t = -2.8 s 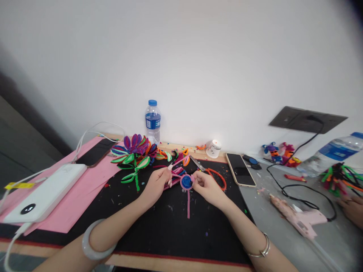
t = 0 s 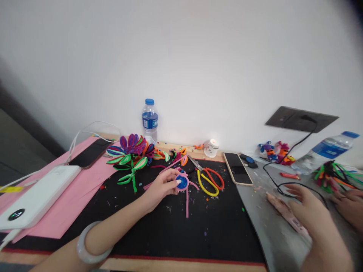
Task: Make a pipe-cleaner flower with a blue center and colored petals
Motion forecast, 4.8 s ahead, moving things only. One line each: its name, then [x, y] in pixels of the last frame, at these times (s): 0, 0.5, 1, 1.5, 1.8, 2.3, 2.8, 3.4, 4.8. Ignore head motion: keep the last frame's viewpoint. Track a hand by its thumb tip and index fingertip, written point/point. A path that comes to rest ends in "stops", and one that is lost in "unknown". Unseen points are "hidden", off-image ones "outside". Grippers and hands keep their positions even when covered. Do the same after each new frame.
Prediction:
pink hot glue gun: [288, 214] [291, 205] [294, 196] [227, 175] [213, 179] [214, 183] [215, 183] [215, 183] hidden

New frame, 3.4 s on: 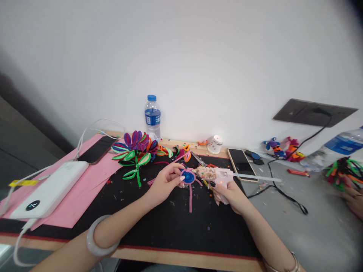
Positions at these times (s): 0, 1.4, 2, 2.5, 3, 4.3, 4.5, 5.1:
pink hot glue gun: [219, 178] hidden [283, 166] [281, 185] hidden [282, 189] stops

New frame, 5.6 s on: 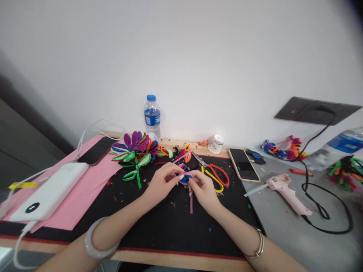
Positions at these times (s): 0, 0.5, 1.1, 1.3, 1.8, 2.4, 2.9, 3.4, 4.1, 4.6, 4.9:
left hand: [182, 176]/[185, 175] [182, 176]/[185, 175] [183, 177]/[186, 174] [183, 178]/[186, 174] [183, 179]/[186, 174] [182, 180]/[186, 175] [182, 179]/[186, 176] [182, 179]/[186, 176] [183, 181]/[186, 175] [184, 186]/[187, 175] [184, 186]/[188, 176]

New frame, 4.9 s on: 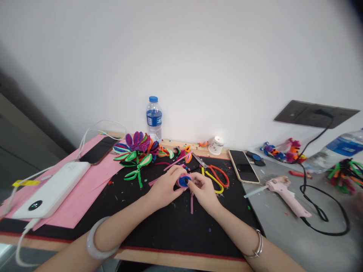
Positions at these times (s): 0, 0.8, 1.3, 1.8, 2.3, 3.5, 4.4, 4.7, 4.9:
left hand: [185, 186]/[189, 177] [185, 185]/[189, 174] [185, 185]/[188, 176] [185, 184]/[189, 175] [185, 180]/[185, 168] [176, 169]/[173, 180] [175, 167]/[175, 177] [178, 171]/[184, 171] [179, 173]/[184, 173]

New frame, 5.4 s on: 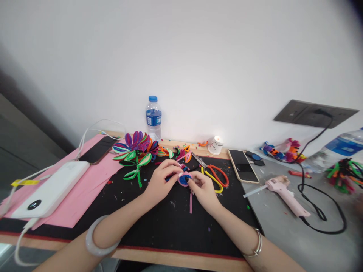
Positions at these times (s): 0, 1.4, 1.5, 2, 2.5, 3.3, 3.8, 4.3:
left hand: [179, 173]/[184, 174] [181, 177]/[186, 175] [182, 178]/[187, 176] [181, 178]/[186, 176] [182, 179]/[186, 174] [184, 179]/[185, 171] [186, 186]/[189, 174] [185, 186]/[189, 175]
right hand: [187, 179]/[185, 179] [188, 180]/[190, 172] [188, 180]/[190, 172] [187, 181]/[189, 176] [187, 181]/[189, 176] stops

